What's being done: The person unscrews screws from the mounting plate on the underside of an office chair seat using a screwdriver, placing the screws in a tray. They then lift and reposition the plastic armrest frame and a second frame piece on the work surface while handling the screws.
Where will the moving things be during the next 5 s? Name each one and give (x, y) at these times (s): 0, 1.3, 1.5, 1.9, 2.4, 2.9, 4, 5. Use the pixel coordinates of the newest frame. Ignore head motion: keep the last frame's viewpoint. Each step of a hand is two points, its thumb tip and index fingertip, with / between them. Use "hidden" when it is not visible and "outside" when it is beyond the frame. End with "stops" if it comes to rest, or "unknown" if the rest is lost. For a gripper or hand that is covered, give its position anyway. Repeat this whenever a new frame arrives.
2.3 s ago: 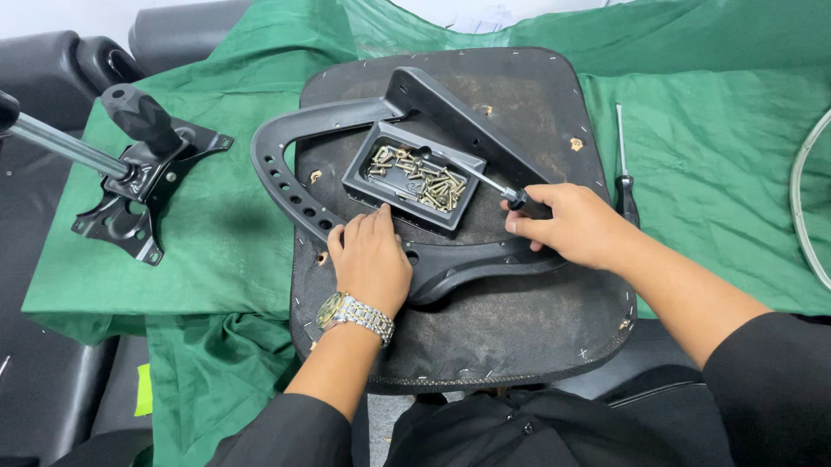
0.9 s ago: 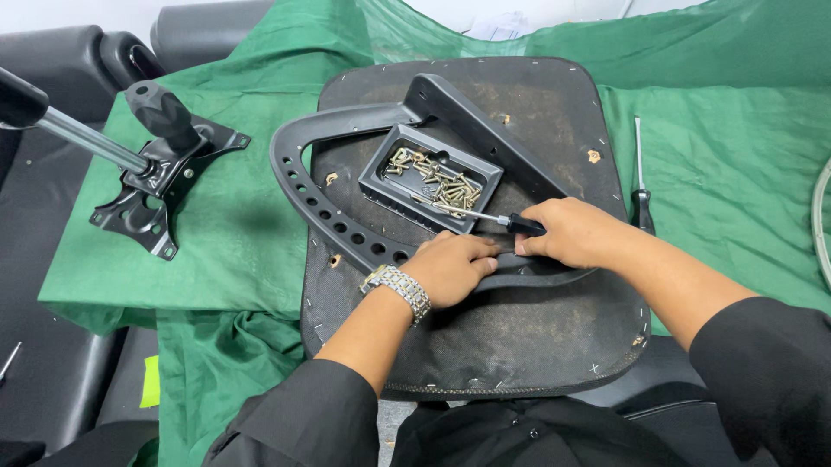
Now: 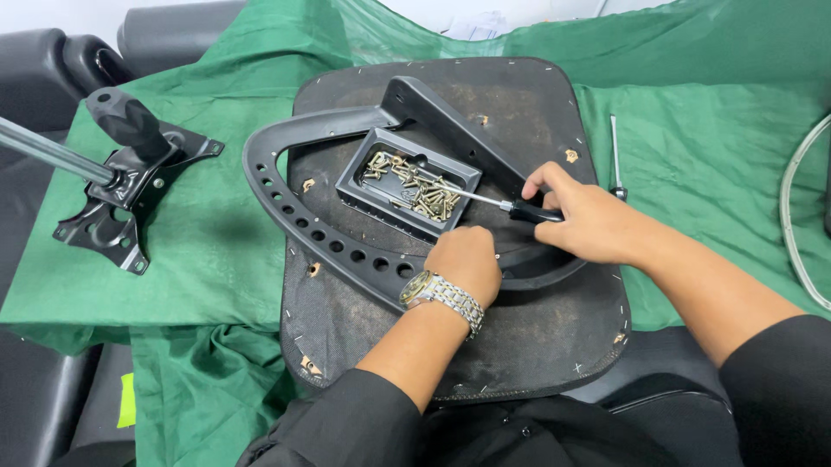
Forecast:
black-handled screwdriver: (510, 208) (555, 222) (556, 222) (548, 223) (517, 234) stops
left hand: (488, 261)/(482, 253) (482, 241)/(482, 243) (482, 241)/(483, 244) (482, 239)/(484, 242) (479, 239)/(482, 236) (480, 241)/(482, 240) (478, 239)/(482, 235) (480, 248)/(483, 241)
right hand: (539, 233)/(533, 196) (563, 221)/(565, 193) (561, 221)/(564, 195) (541, 215)/(552, 195) (519, 231)/(525, 212) (507, 213)/(523, 193) (511, 222)/(517, 182) (524, 243)/(523, 188)

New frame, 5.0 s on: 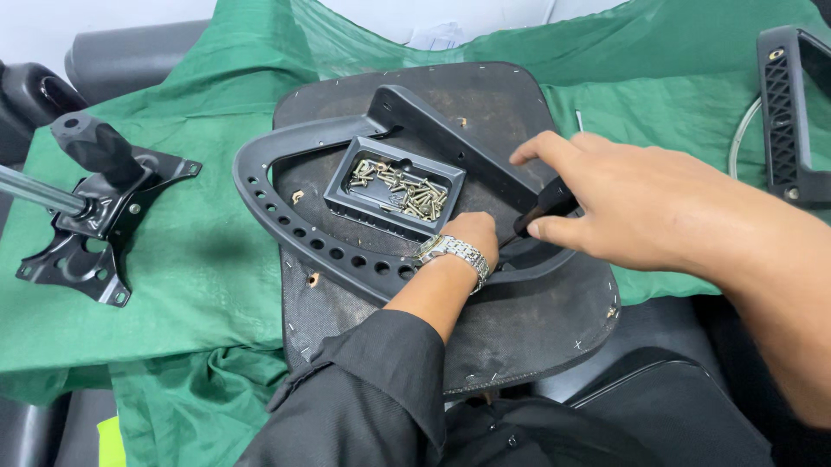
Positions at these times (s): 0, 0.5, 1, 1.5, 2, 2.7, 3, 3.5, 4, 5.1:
black-handled screwdriver: (538, 215) (522, 214) (518, 221) (510, 221) (507, 222) (511, 226) (506, 225) (510, 221) (509, 219) (576, 125)
black plastic armrest frame with holes: (457, 144) (450, 142) (451, 146) (447, 146) (445, 145) (447, 145) (447, 145) (448, 145) (447, 142) (472, 152)
right hand: (547, 228)/(537, 176) (532, 221)/(518, 175) (525, 234)/(518, 195) (516, 225)/(513, 186) (509, 228)/(499, 199) (526, 209)/(544, 203) (506, 223)/(509, 205) (520, 224)/(526, 204) (517, 230)/(523, 207) (599, 110)/(624, 49)

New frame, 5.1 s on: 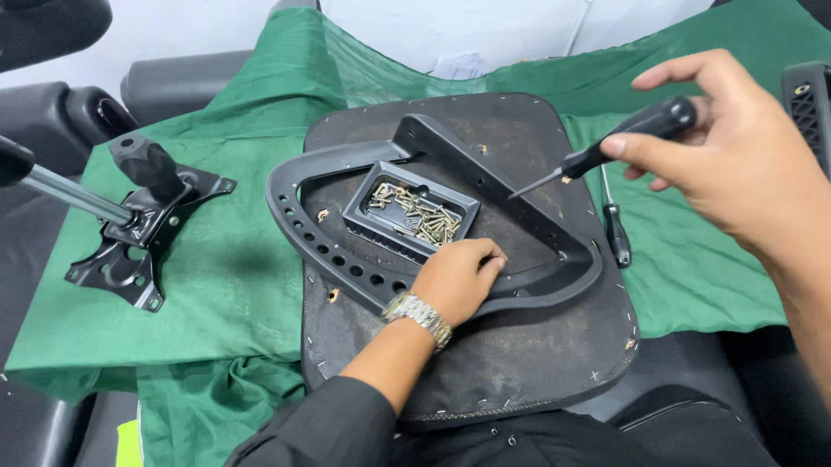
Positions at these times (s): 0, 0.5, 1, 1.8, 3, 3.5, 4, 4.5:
black-handled screwdriver: (587, 158) (678, 260) (711, 289) (638, 273) (581, 209) (550, 193) stops
black plastic armrest frame with holes: (490, 180) (512, 179) (520, 185) (510, 186) (493, 197) stops
small metal screw: hidden hidden hidden hidden hidden (487, 222) (495, 238) hidden
left hand: (500, 261)/(500, 260) (398, 270)/(381, 264) (405, 268)/(387, 268) (366, 219)/(360, 201) (410, 196)/(400, 200) (488, 221)/(480, 228) (490, 234)/(493, 248) (503, 276)/(493, 278)
right hand: (608, 145)/(631, 91) (560, 279)/(562, 253) (558, 325)/(552, 303) (518, 320)/(498, 268) (527, 227)/(525, 158) (509, 209)/(499, 185) (505, 236)/(503, 231) (552, 246)/(555, 243)

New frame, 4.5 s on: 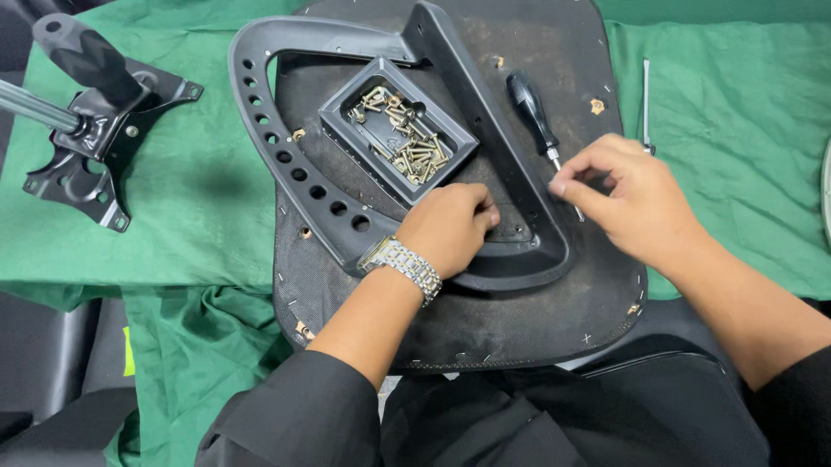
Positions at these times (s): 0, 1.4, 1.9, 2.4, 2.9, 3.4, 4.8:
black plastic armrest frame with holes: (483, 119) (483, 119) (501, 126) (496, 129) (494, 129) (500, 128) (488, 123)
small metal screw: hidden hidden hidden (517, 220) (543, 217) (576, 227) (532, 249)
left hand: (498, 217)/(488, 218) (510, 220)/(509, 221) (526, 233)/(519, 229) (513, 213)/(504, 220) (539, 213)/(535, 226) (559, 316)/(513, 244) (541, 308)/(525, 249)
right hand: (561, 187)/(566, 184) (549, 242)/(555, 203) (552, 241)/(554, 201) (555, 237)/(550, 200) (553, 226)/(551, 211) (591, 222)/(583, 219) (544, 253)/(537, 242)

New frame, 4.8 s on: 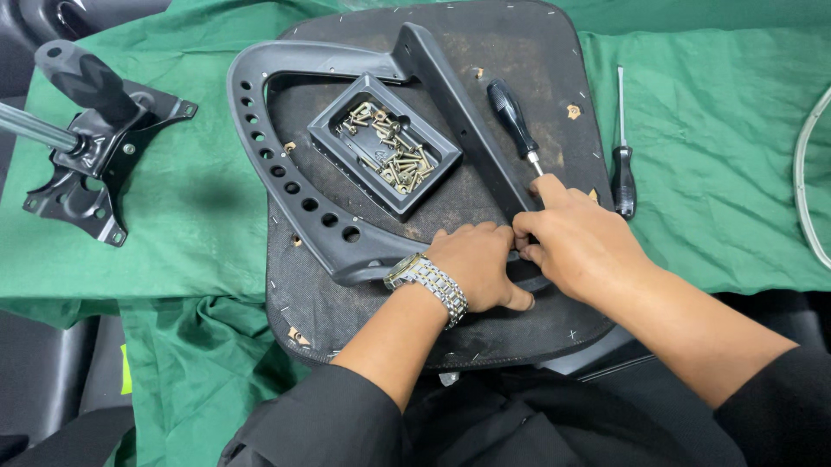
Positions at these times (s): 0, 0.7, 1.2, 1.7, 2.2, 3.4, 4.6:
black-handled screwdriver: (527, 148) (527, 148) (527, 148) (527, 148) (527, 148) (623, 175) (626, 221)
left hand: (528, 308)/(511, 250) (530, 308)/(512, 247) (530, 306)/(512, 242) (530, 307)/(509, 244) (537, 259)/(508, 257) (521, 256)/(499, 252) (516, 253)/(504, 251)
right hand: (529, 254)/(522, 242) (531, 245)/(527, 243) (533, 253)/(522, 237) (528, 248)/(520, 237) (540, 139)/(545, 102) (630, 180)/(698, 79) (627, 223)/(712, 171)

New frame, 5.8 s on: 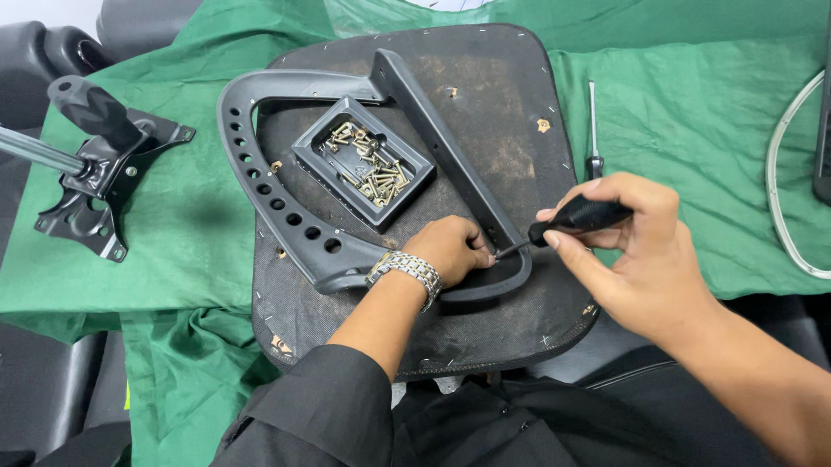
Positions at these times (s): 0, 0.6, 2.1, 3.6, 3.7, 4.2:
right hand: (555, 238)/(601, 186) (556, 223)/(565, 194) (568, 203)/(555, 182) (570, 248)/(587, 223) (565, 246)/(578, 214) (549, 249)/(558, 217)

